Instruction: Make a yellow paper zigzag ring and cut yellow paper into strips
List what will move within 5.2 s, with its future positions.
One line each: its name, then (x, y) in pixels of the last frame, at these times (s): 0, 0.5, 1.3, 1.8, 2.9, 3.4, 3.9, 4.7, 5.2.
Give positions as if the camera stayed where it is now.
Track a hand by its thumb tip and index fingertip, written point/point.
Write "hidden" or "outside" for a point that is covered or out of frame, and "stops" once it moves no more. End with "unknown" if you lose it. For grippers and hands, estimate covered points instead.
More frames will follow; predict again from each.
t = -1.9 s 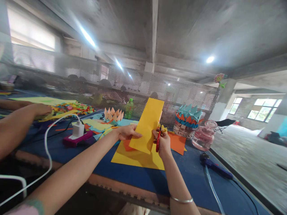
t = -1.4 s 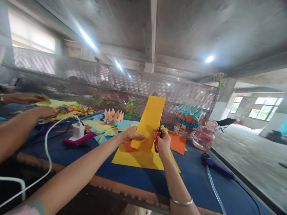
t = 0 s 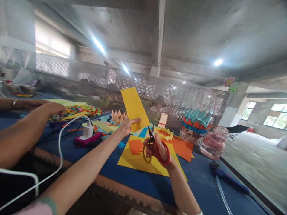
long folded yellow paper: (135, 110) (139, 106) (136, 105) (135, 105) (141, 110) (141, 111) (143, 113) stops
left hand: (141, 119)/(140, 113) (143, 122)/(143, 116) (142, 121)/(142, 114) (142, 122)/(142, 115) (144, 127)/(146, 122) (144, 127)/(145, 124) (145, 129)/(147, 126) (146, 130)/(148, 127) (145, 131)/(147, 127)
right hand: (157, 133)/(144, 143) (157, 133)/(144, 142) (157, 133)/(148, 144) (157, 134)/(148, 144) (157, 134)/(147, 144) (157, 134)/(152, 147) (157, 133)/(151, 142) (160, 132)/(153, 142) (150, 136)/(154, 145)

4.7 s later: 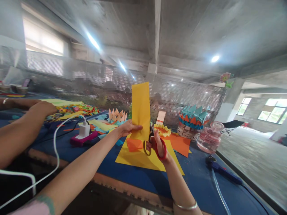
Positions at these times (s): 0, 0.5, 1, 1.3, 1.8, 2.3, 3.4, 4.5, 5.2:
long folded yellow paper: (141, 112) (140, 112) (133, 116) (134, 118) (135, 120) (136, 122) (140, 126) (141, 129) (139, 131)
left hand: (143, 128)/(145, 124) (142, 129)/(144, 125) (134, 114)/(135, 111) (135, 115)/(136, 113) (137, 117)/(136, 114) (139, 119)/(139, 117) (143, 124)/(143, 122) (144, 126)/(145, 125) (142, 124)/(143, 121)
right hand: (156, 129)/(150, 139) (146, 134)/(151, 142) (143, 137)/(148, 147) (145, 136)/(147, 150) (148, 135)/(147, 150) (148, 135)/(147, 151) (150, 132)/(146, 135) (154, 130)/(148, 137) (146, 138)/(148, 142)

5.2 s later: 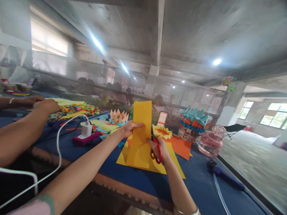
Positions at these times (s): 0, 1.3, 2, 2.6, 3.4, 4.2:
long folded yellow paper: (141, 132) (139, 143) (139, 146) (140, 149) (140, 150) (141, 152)
scissors with red and yellow handles: (154, 143) (154, 143) (155, 142) (157, 141) (158, 139) (159, 139)
left hand: (144, 125)/(145, 122) (145, 124)/(145, 121) (147, 126)/(146, 124) (148, 129)/(148, 128) (149, 130)/(150, 129) (149, 132)/(150, 130)
right hand: (148, 140)/(150, 144) (152, 135)/(150, 139) (154, 133)/(152, 139) (155, 132)/(153, 137) (158, 131)/(154, 139) (159, 131)/(155, 139)

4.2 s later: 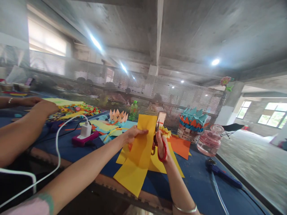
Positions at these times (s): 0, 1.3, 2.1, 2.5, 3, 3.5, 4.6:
long folded yellow paper: (140, 152) (138, 156) (135, 160) (135, 160) (134, 161) (133, 162) (131, 163)
left hand: (149, 132)/(149, 130) (146, 126)/(146, 125) (145, 123)/(145, 124) (145, 124)/(145, 125) (145, 124)/(144, 125) (145, 125)/(145, 125) (146, 126)/(146, 128)
right hand: (158, 131)/(154, 139) (150, 136)/(152, 141) (153, 133)/(150, 144) (152, 133)/(152, 143) (152, 133)/(152, 145) stops

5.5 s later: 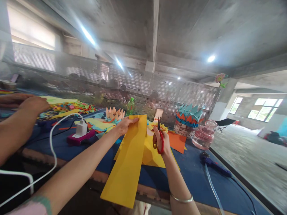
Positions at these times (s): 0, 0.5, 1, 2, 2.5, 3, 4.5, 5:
long folded yellow paper: (130, 156) (131, 155) (145, 155) stops
scissors with red and yellow handles: (159, 135) (158, 136) (157, 137) (151, 138) (153, 137) (161, 132) (151, 138) (152, 137)
left hand: (140, 120)/(139, 120) (138, 117)/(139, 117) (139, 125)/(137, 121) (146, 126)/(146, 126) (146, 125)/(145, 126) (137, 152)/(138, 151) (145, 124)/(146, 123) (146, 125)/(145, 124)

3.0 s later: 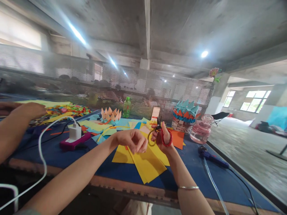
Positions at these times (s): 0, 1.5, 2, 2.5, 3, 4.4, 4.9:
long folded yellow paper: (145, 158) (145, 158) (145, 158) (145, 158) (145, 158) (149, 128) (151, 130)
scissors with red and yellow handles: (159, 130) (149, 137) (150, 136) (148, 137) (167, 136) (187, 150) (187, 150)
left hand: (135, 153)/(136, 151) (142, 122)/(143, 122) (144, 124)/(143, 123) (144, 124)/(142, 125) (139, 125)/(137, 128) (129, 118)/(126, 119) (133, 120)/(132, 119)
right hand: (164, 121)/(153, 127) (143, 134)/(144, 132) (152, 127)/(141, 135) (150, 129)/(140, 137) (163, 127)/(163, 129) (172, 129)/(177, 130) (168, 130)/(167, 129)

